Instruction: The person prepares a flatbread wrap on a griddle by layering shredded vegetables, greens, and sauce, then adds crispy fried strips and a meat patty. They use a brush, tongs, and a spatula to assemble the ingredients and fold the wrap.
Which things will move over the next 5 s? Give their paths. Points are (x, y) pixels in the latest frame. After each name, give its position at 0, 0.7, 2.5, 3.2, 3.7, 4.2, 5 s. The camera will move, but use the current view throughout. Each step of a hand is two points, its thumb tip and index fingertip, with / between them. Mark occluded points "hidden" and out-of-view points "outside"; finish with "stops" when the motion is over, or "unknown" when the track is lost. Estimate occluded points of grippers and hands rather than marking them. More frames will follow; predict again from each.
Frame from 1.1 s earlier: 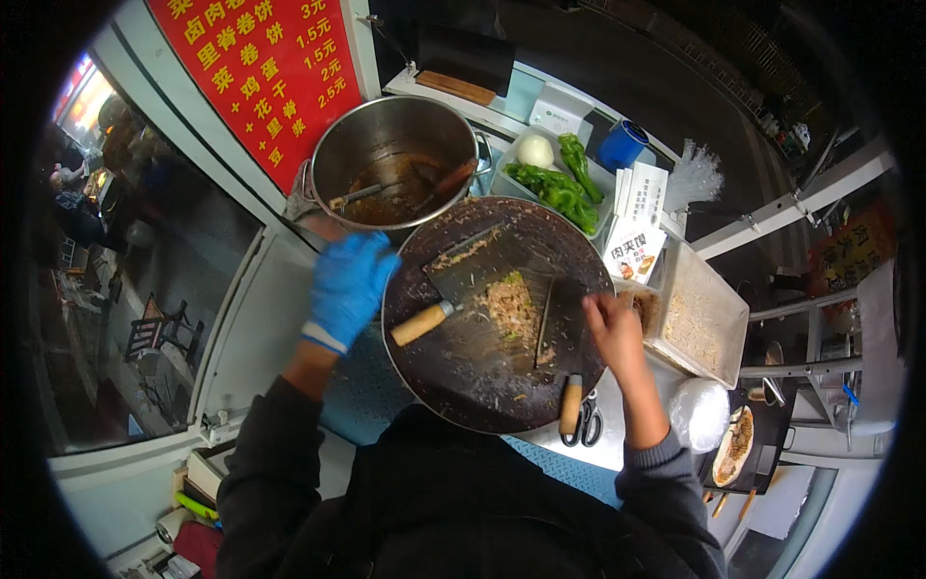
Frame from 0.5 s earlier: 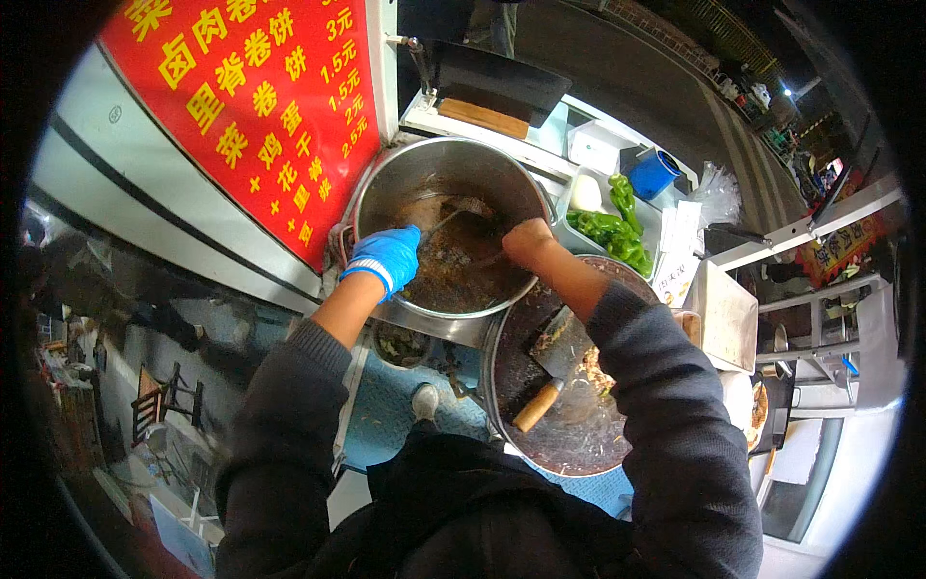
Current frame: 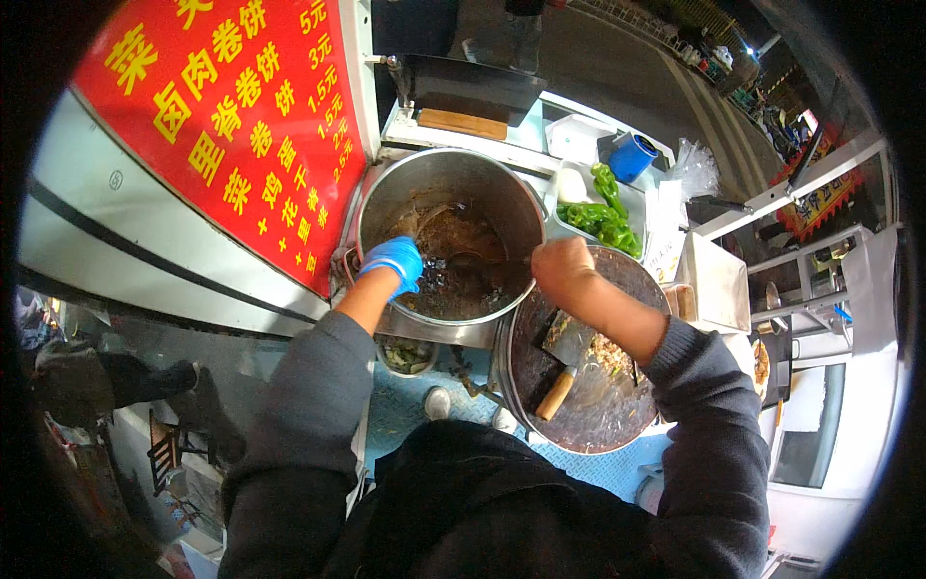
metal skimmer with long handle: (424, 227) (414, 241) (431, 247) (445, 247) (444, 257) (471, 278) (599, 334)
metal ladle with wooden handle: (499, 263) (539, 223) (538, 231) (528, 219) (524, 224) (559, 259) (662, 353)
braised meat chunks: hidden hidden hidden (455, 219) (457, 228) (491, 234) (618, 330)
left hand: (411, 274)/(404, 269) (428, 250)/(437, 245) (426, 262)/(441, 254) (406, 284)/(435, 288) (406, 325)/(421, 323) (388, 355)/(430, 351) (521, 402)/(515, 384)
right hand: (546, 271)/(548, 267) (596, 257)/(594, 256) (597, 293)/(603, 282) (591, 283)/(595, 266) (572, 284)/(581, 266) (617, 306)/(617, 295) (660, 431)/(677, 406)

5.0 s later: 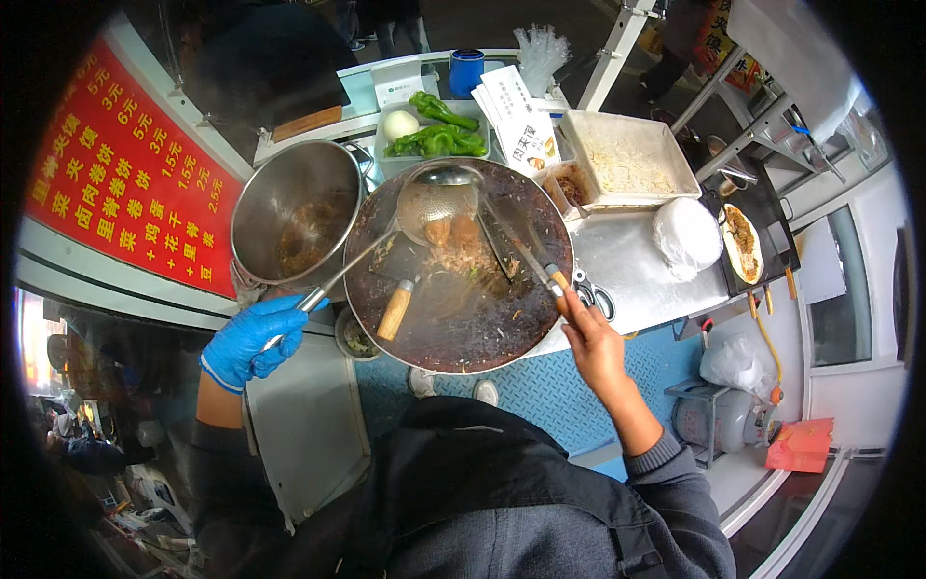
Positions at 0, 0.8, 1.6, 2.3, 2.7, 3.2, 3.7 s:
metal skimmer with long handle: (391, 234) (389, 213) (266, 222) (299, 248) stops
metal ladle with wooden handle: (506, 232) (513, 263) (309, 208) (314, 261) stops
broad cleaver with wooden handle: (405, 263) (405, 263) (405, 263) (405, 263) (387, 264) (391, 274) (385, 269)
dark cleaver with wooden handle: (518, 256) (518, 256) (518, 256) (521, 255) (516, 234) (455, 211) (443, 227)
left hand: (298, 313)/(317, 305) (291, 297)/(304, 288) (250, 269)/(247, 255) (380, 310)/(356, 278) (384, 322)/(371, 327) (386, 331)/(413, 331) (393, 324)/(414, 316)
right hand: (566, 329)/(568, 290) (588, 361)/(587, 321) (352, 222)/(350, 212) (549, 297)/(564, 281) (553, 269)/(565, 263) (495, 251)/(509, 251) (471, 268)/(492, 263)

